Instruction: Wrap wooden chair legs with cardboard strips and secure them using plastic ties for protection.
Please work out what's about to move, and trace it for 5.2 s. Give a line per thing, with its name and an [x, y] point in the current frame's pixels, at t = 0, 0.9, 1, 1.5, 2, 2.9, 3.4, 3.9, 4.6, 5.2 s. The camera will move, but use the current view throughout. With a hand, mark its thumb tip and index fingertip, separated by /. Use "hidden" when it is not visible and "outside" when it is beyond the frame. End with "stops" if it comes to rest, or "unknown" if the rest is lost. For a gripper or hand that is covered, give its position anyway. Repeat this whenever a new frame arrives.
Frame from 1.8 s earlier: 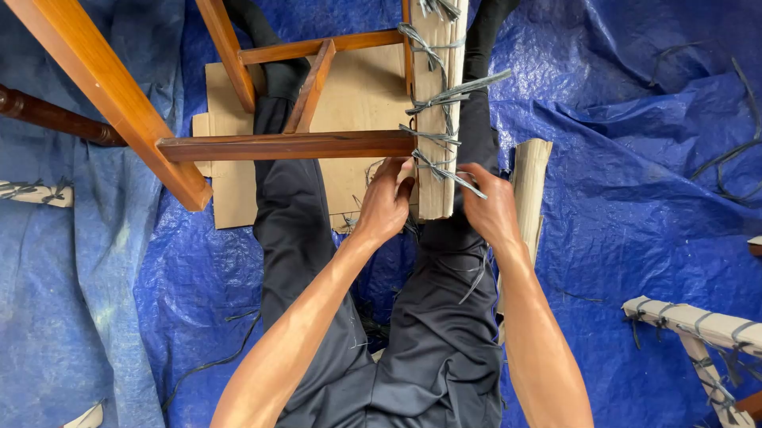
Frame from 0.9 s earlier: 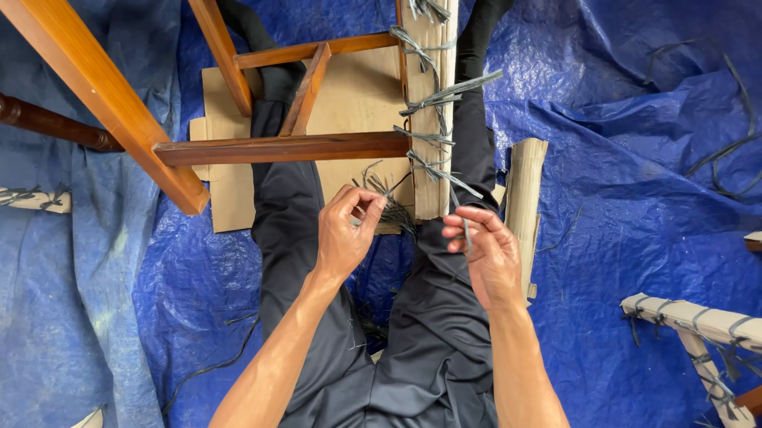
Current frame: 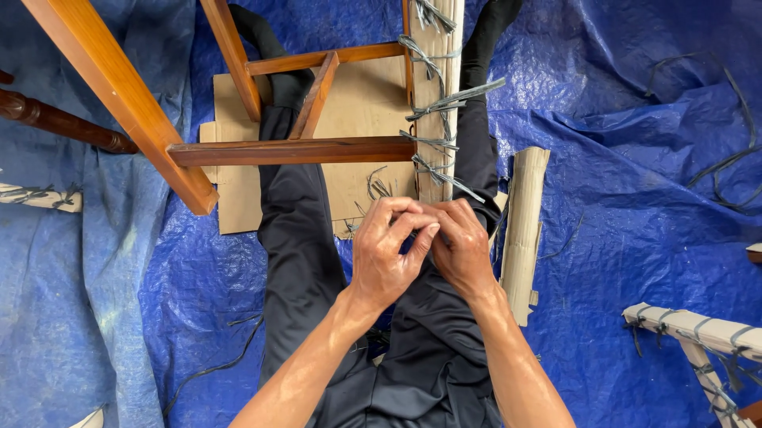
grey plastic tie: [431, 216] [429, 215] [431, 217] [430, 208] [434, 204] [432, 202] [421, 204] [434, 207] stops
left hand: [436, 225]/[428, 221] [427, 214]/[417, 215] [427, 210]/[422, 223] [391, 209]/[398, 211] [376, 180]/[381, 188] [377, 173]/[381, 180] [428, 229]/[426, 222] [428, 216]/[428, 194] [421, 210]/[419, 198] [422, 203]/[422, 194]
right hand: [427, 222]/[420, 208] [439, 223]/[434, 209] [441, 222]/[438, 212] [454, 216]/[453, 211] [472, 213]/[465, 213] [455, 209]/[454, 206] [424, 202]/[426, 194] [430, 207]/[431, 200] [434, 199]/[443, 196] [428, 206]/[436, 195]

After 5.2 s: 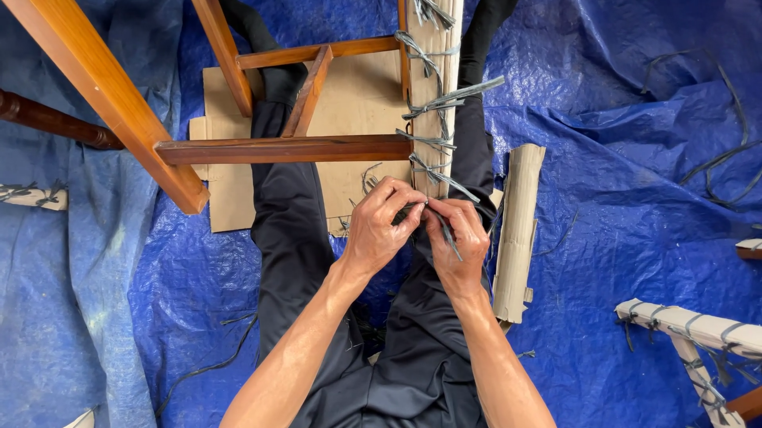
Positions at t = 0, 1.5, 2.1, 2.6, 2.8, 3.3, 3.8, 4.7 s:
left hand: [420, 208]/[420, 198] [419, 213]/[423, 202] [403, 198]/[409, 193] [395, 186]/[404, 185] [386, 181]/[396, 184] [383, 209]/[390, 210] [413, 225]/[413, 215] [415, 204]/[413, 195]
right hand: [427, 210]/[434, 199] [429, 221]/[432, 207] [430, 208]/[439, 201] [439, 214]/[449, 204] [440, 216]/[444, 215] [433, 205]/[440, 204] [424, 205]/[421, 194] [432, 201]/[434, 196]

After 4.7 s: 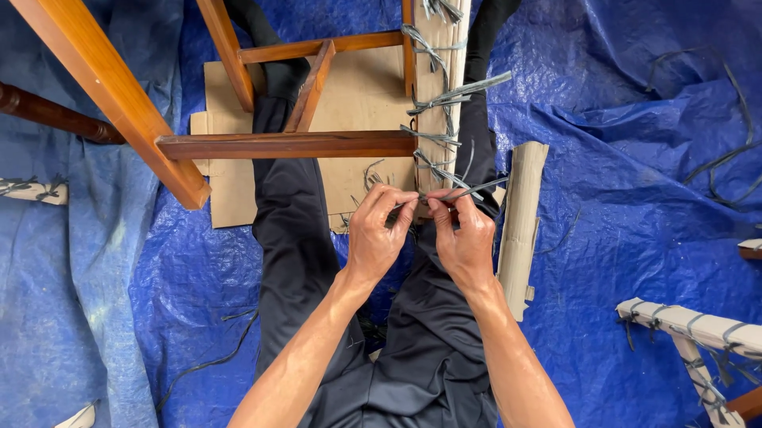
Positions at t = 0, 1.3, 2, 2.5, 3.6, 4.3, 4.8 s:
bundle of grey plastic ties: [371, 184] [371, 184] [371, 184] [371, 184] [371, 184] [360, 227] [337, 228]
left hand: [414, 202]/[413, 194] [422, 203]/[419, 195] [423, 214]/[417, 205] [421, 209]/[415, 209] [340, 212]/[334, 205] [331, 225]/[332, 216] [342, 225]/[345, 217]
right hand: [431, 199]/[433, 195] [428, 205]/[433, 197] [432, 209]/[432, 204] [431, 209]/[430, 204] [439, 229]/[435, 233] [396, 241]/[405, 233] [383, 228]/[383, 232]

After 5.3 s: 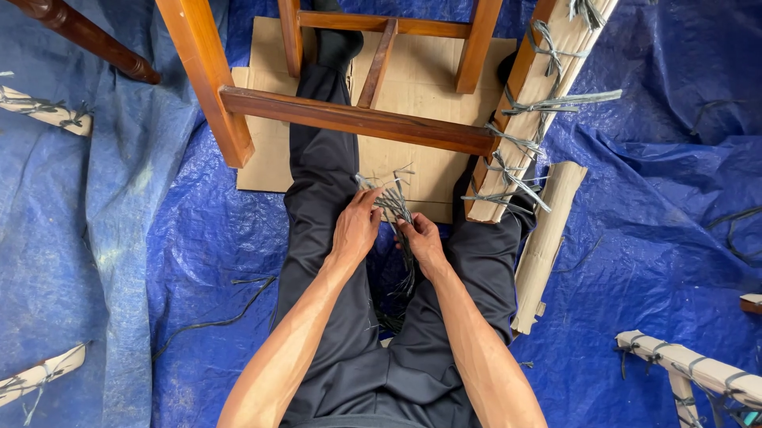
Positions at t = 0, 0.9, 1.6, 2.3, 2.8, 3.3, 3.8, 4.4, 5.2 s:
bundle of grey plastic ties: [398, 212] [397, 211] [400, 213] [400, 214] [400, 216] [400, 217] [400, 219] [378, 245] [388, 234]
grey plastic tie: hidden hidden hidden hidden hidden hidden [372, 201] [291, 194] [407, 272]
left hand: [378, 208]/[381, 188] [381, 213]/[383, 200] [377, 212]/[380, 196] [380, 215]/[380, 199] [382, 215]/[380, 202] [381, 214]/[380, 210] [372, 205]/[370, 202] [226, 204]/[220, 203] [404, 270]/[400, 268]
right hand: [399, 219]/[400, 223] [396, 220]/[396, 222] [402, 216]/[399, 222] [400, 218]/[400, 226] [402, 221]/[400, 229] [402, 222]/[400, 230] [403, 225]/[398, 232] [389, 257]/[397, 257] [555, 263]/[570, 261]

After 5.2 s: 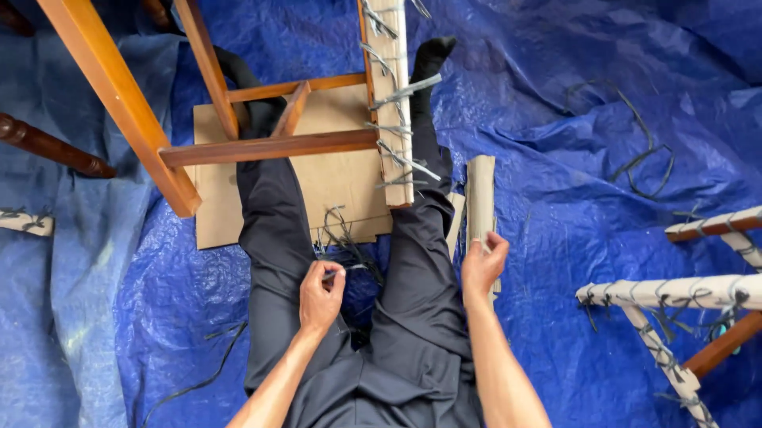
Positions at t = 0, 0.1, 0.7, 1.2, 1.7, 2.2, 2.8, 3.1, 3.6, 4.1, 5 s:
grey plastic tie: [345, 269] [347, 267] [338, 276] [329, 301] [297, 305] [299, 293] [330, 285] [334, 281] [325, 277] [318, 280] [332, 271]
wide curled cardboard strip: [480, 214] [482, 222] [482, 220] [532, 214] [285, 136] [519, 108] [504, 219] stops
narrow bent cardboard strip: hidden hidden hidden [461, 225] [461, 225] [461, 225] [461, 225] [471, 233] [511, 246] [489, 221] [490, 222]
left hand: [342, 267]/[339, 267] [345, 266]/[341, 266] [336, 278]/[333, 279] [326, 296]/[326, 300] [286, 290]/[285, 293] [290, 285]/[294, 280] [326, 277]/[329, 273] [328, 275]/[330, 271] [331, 270]/[336, 269] [328, 272]/[333, 272] [343, 264]/[349, 264]
right hand: [477, 238]/[490, 233] [482, 253]/[504, 249] [477, 270]/[486, 270] [539, 264]/[542, 264] [400, 218]/[399, 209] [485, 231]/[490, 225] [474, 243]/[478, 245] [473, 244]/[479, 244] [538, 241]/[539, 241] [513, 216]/[524, 210] [467, 241]/[477, 240]

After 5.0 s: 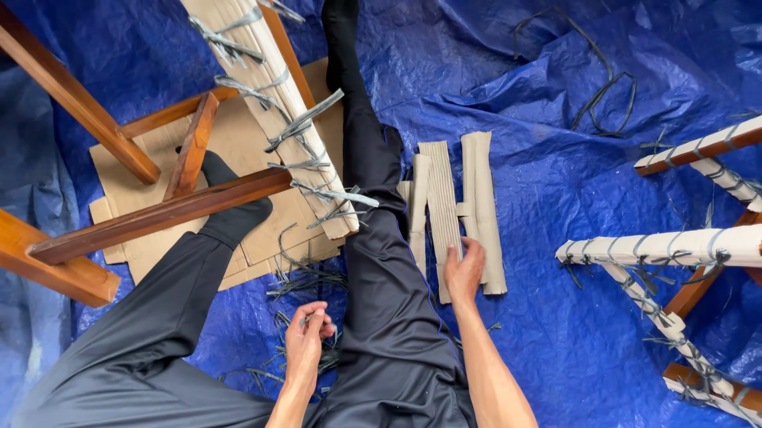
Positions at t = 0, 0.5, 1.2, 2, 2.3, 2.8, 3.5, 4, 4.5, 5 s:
grey plastic tie: [310, 321] [302, 335] [234, 401] outside [31, 306] [13, 307] [60, 285] [59, 290] [124, 318] [184, 253]
narrow bent cardboard strip: [467, 220] [489, 221] [291, 295] [119, 254] [134, 243] [139, 246] [121, 244] [115, 242] [105, 248] [169, 222]
left hand: [319, 311]/[326, 307] [314, 322]/[324, 320] [276, 389]/[276, 392] [16, 307]/[16, 306] [50, 282]/[45, 287] [40, 278]/[1, 286] [80, 267]/[59, 256] [79, 264]/[56, 246] [71, 282]/[67, 274] [152, 241]/[136, 223]
right hand: [447, 243]/[457, 238] [471, 239]/[479, 240] [309, 318]/[308, 300] [210, 234]/[214, 232] [228, 215]/[227, 219] [254, 215]/[261, 231] [201, 218]/[189, 193] [210, 235]/[189, 207] [204, 320]/[200, 339] [206, 233]/[203, 231]

